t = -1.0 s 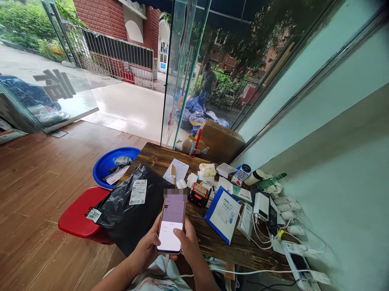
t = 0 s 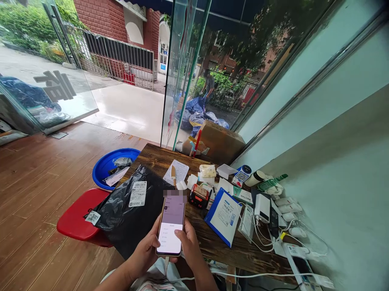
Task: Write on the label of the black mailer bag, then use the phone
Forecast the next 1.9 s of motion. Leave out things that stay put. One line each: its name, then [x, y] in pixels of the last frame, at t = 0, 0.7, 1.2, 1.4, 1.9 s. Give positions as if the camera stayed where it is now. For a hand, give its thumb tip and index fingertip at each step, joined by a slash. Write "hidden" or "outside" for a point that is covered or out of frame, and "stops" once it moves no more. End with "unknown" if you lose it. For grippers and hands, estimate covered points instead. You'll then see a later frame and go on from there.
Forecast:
right hand: [175, 230]/[171, 217] [175, 230]/[172, 217] [175, 230]/[171, 217] [174, 231]/[171, 218] [173, 242]/[171, 217]

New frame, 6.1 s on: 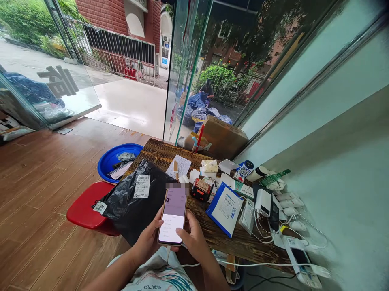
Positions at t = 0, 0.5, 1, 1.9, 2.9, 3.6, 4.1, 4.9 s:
left hand: [165, 220]/[166, 202] [166, 217]/[167, 202] [167, 216]/[168, 200] [165, 217]/[167, 200] [164, 216]/[169, 198] [166, 218]/[168, 200] [166, 229]/[166, 201] [172, 224]/[164, 201]
right hand: [177, 228]/[175, 210] [177, 229]/[175, 210] [178, 226]/[176, 207] [180, 214]/[175, 207] [171, 233]/[175, 206] [182, 205]/[176, 206] [178, 223]/[175, 205] [176, 225]/[174, 206]

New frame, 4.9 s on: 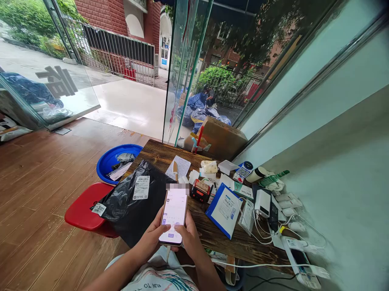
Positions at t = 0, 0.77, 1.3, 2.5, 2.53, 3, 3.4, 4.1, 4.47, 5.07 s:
left hand: [171, 225]/[164, 203] [166, 218]/[166, 202] [169, 228]/[165, 204] [172, 224]/[164, 202] [171, 224]/[165, 202] [168, 214]/[167, 202] [169, 225]/[166, 203] [167, 221]/[166, 202] [169, 213]/[168, 201] [171, 224]/[165, 201]

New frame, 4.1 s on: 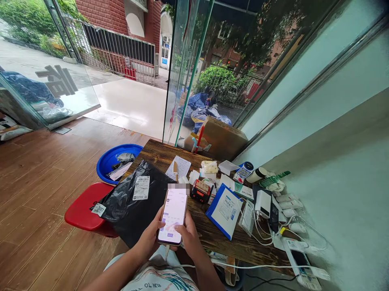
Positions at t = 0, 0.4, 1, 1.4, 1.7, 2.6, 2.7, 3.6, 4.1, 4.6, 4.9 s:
left hand: [166, 223]/[166, 203] [169, 215]/[168, 201] [171, 225]/[165, 202] [168, 221]/[166, 201] [168, 219]/[167, 201] [167, 219]/[166, 201] [168, 219]/[166, 201] [170, 224]/[167, 202] [168, 214]/[169, 201] [172, 215]/[168, 202] [166, 221]/[168, 203]

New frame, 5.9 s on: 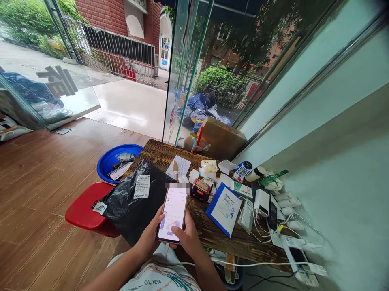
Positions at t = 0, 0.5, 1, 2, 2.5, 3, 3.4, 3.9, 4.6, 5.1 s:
right hand: [172, 228]/[173, 206] [172, 227]/[174, 206] [172, 226]/[174, 205] [172, 226]/[174, 204] [174, 224]/[174, 204] [177, 220]/[175, 204] [178, 220]/[175, 204] [181, 216]/[176, 205] [180, 217]/[174, 203] [178, 223]/[174, 202]

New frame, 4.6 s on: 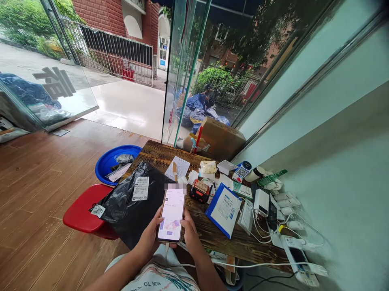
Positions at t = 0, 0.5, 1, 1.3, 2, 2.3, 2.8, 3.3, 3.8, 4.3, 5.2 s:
right hand: [179, 220]/[173, 205] [177, 226]/[173, 205] [171, 233]/[172, 206] [170, 232]/[173, 206] [177, 222]/[174, 205] [184, 214]/[185, 191] [180, 212]/[177, 189] [179, 210]/[176, 188] [184, 201]/[184, 190] [173, 211]/[177, 201] unknown

